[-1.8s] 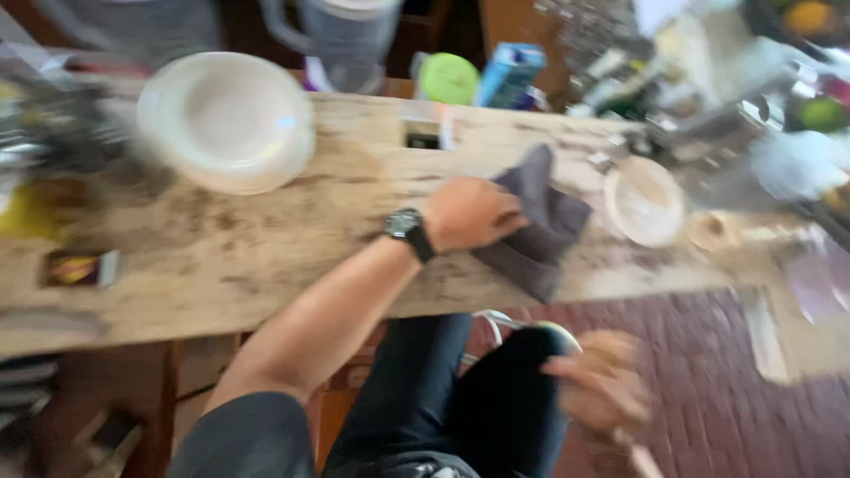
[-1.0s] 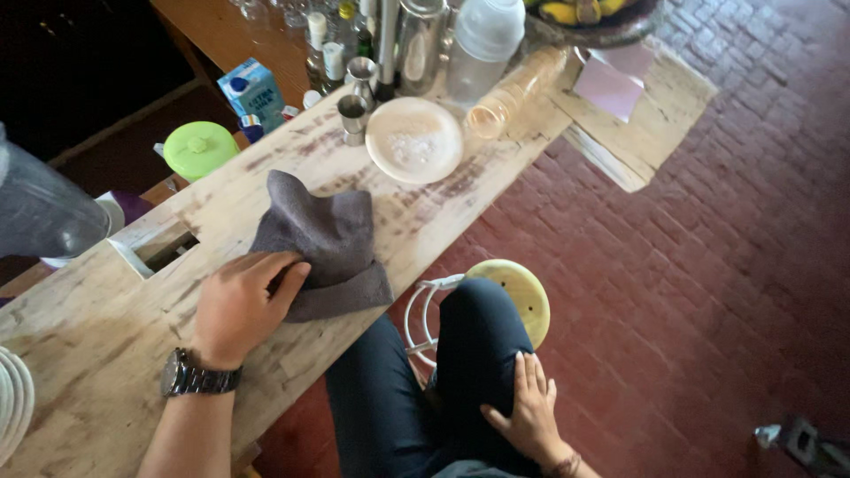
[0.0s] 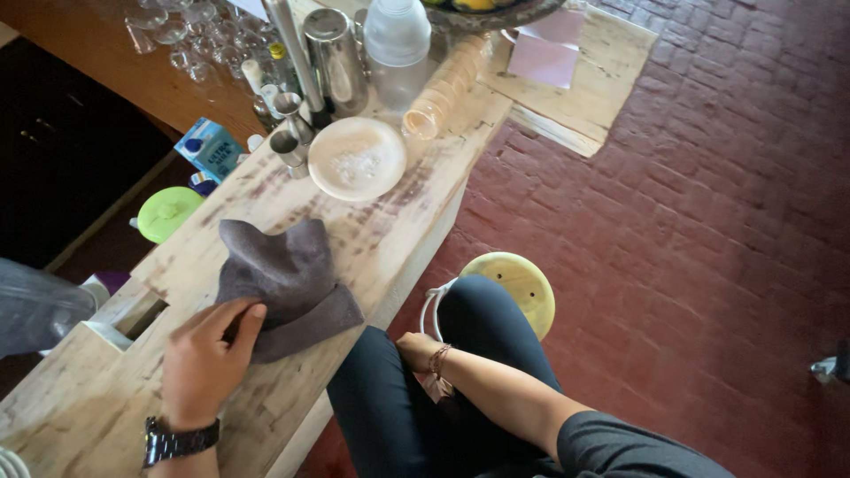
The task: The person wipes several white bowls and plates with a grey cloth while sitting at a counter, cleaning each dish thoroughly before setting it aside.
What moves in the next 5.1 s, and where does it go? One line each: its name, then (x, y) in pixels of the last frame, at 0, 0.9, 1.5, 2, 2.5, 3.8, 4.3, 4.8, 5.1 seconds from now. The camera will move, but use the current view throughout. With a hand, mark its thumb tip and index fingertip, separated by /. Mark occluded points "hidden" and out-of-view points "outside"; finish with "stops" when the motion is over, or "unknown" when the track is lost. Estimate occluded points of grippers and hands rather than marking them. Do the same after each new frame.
left hand: (258, 306)/(250, 301) (267, 307)/(260, 304) (271, 311)/(264, 309) (269, 307)/(262, 304) (266, 310)/(260, 306) (264, 313)/(258, 311) (270, 314)/(262, 313) (303, 346)/(284, 308) (296, 327)/(279, 309)

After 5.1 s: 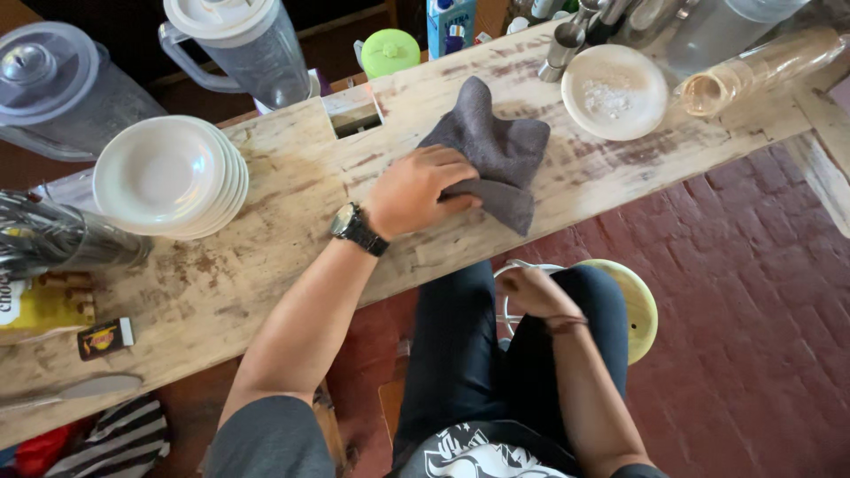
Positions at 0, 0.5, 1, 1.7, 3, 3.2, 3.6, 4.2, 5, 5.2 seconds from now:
grey cloth: (491, 153) (486, 132) (389, 48) (383, 90) (382, 58) (380, 60) (386, 73) (372, 61) (381, 49) (373, 50)
left hand: (475, 204)/(471, 179) (474, 154)/(458, 134) (326, 71)/(301, 47) (285, 71)/(276, 80) (334, 78)/(313, 55) (309, 75)/(289, 53) (293, 70)/(281, 61) (313, 73)/(270, 33) (298, 70)/(253, 36) (292, 65)/(256, 37)
right hand: (504, 288)/(501, 285) (492, 167)/(506, 120) outside (434, 1)/(465, 25) outside outside outside (441, 49)/outside outside (446, 12)/outside

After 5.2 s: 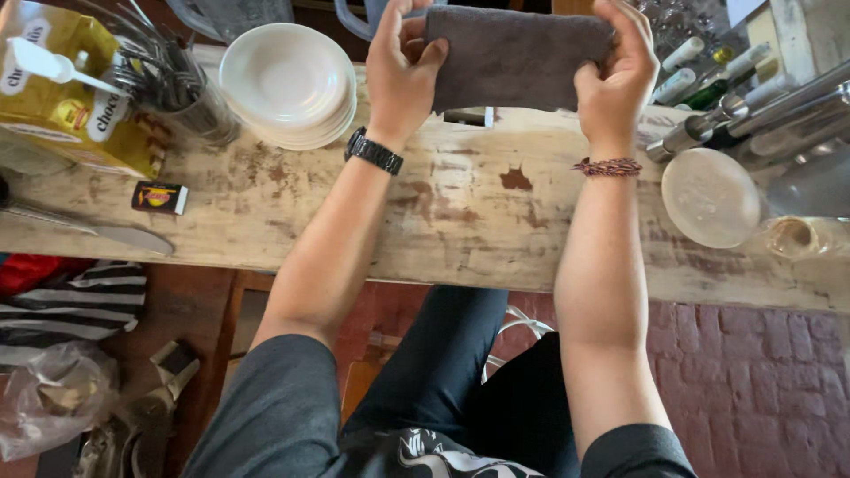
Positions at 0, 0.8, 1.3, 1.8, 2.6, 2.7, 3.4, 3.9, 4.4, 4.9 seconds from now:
grey cloth: (511, 58) (512, 51) (513, 50) (538, 49) (507, 59) (508, 57) (492, 55) (480, 24) (456, 27) (466, 27)
left hand: (443, 38)/outside (445, 35)/(443, 0) (441, 38)/(442, 0) (477, 58)/(458, 38) (454, 30)/(431, 20) (459, 29)/(433, 21) (487, 62)/(434, 24) (493, 63)/(460, 20) (444, 33)/(421, 17) (456, 48)/(436, 20)
right hand: (592, 57)/(608, 4) (596, 61)/(589, 0) (603, 58)/(596, 8) (618, 40)/outside (563, 48)/(581, 23) (564, 48)/(580, 24) (523, 52)/(561, 32) (490, 67)/(506, 40) (473, 79)/(484, 36) (479, 72)/(507, 12)

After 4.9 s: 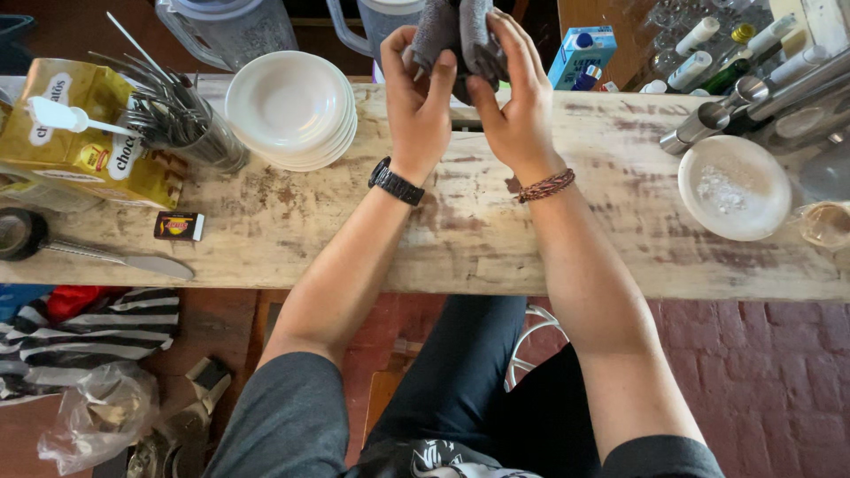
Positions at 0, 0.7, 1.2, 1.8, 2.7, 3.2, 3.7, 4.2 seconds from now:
grey cloth: (456, 36) (460, 23) (458, 28) (462, 28) (462, 31) (466, 28) (467, 31) (469, 24)
left hand: (447, 57)/(425, 32) (459, 64)/(439, 24) (461, 66)/(443, 25) (465, 68)/(447, 28) (469, 74)/(447, 29) stops
right hand: (473, 78)/(495, 17) (480, 67)/(479, 18) (478, 69)/(481, 18) (480, 67)/(484, 17) (481, 70)/(486, 16) (488, 69)/(490, 13) stops

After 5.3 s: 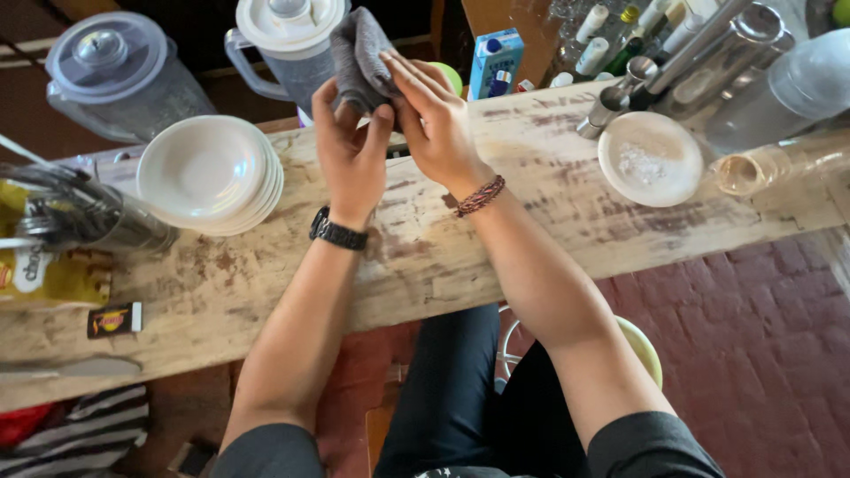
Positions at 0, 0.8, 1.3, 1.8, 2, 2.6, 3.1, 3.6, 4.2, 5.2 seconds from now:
grey cloth: (363, 60) (391, 55) (368, 73) (392, 57) (404, 74) (425, 78) (424, 84) (428, 87) (430, 85) (432, 93)
left hand: (384, 113)/(352, 76) (378, 109)/(358, 70) (348, 97)/(331, 87) (361, 104)/(363, 69) (374, 100)/(334, 65) (405, 111)/(385, 84) (414, 109)/(396, 100) (429, 116)/(403, 119) (427, 119)/(408, 110) (434, 136)/(418, 112)
right hand: (401, 96)/(389, 52) (415, 86)/(403, 58) (405, 93)/(401, 70) (404, 93)/(413, 61) (427, 78)/(428, 75) (429, 69)/(430, 63) (432, 70)/(433, 53) (437, 64)/(438, 71) (445, 56)/(443, 62) (447, 62)/(450, 62)

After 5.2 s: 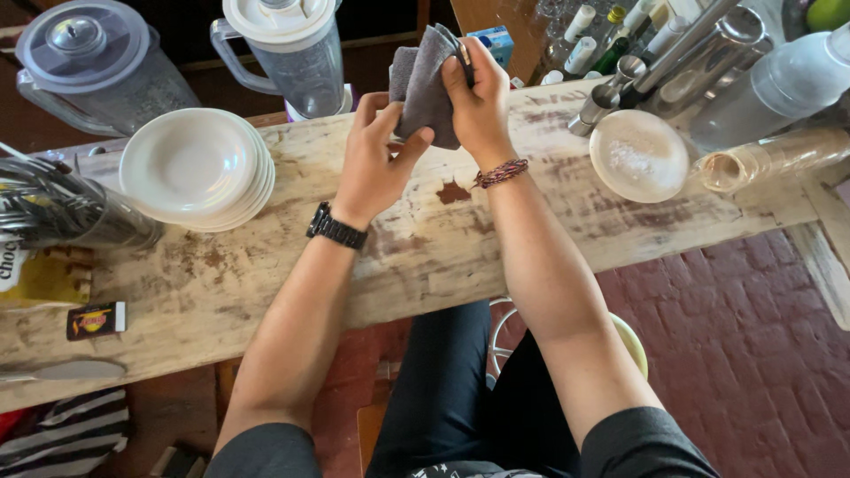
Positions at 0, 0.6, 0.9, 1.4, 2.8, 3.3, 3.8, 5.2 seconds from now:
grey cloth: (428, 88) (423, 94) (409, 84) (402, 97) (396, 122) (402, 121) (396, 118) (434, 33)
small white plate: (189, 165) (189, 165) (189, 165) (189, 165) (189, 165) (189, 165) (189, 165) (390, 70)
left hand: (430, 131)/(413, 107) (434, 130)/(411, 126) (391, 106)/(376, 85) (377, 98)/(367, 87) unknown
right hand: (443, 56)/(445, 57) (441, 54)/(442, 70) (428, 65)/(434, 62) (414, 102)/(405, 82) (404, 102)/(408, 80) (423, 103)/(414, 79) (410, 84)/(413, 63) (433, 73)/outside

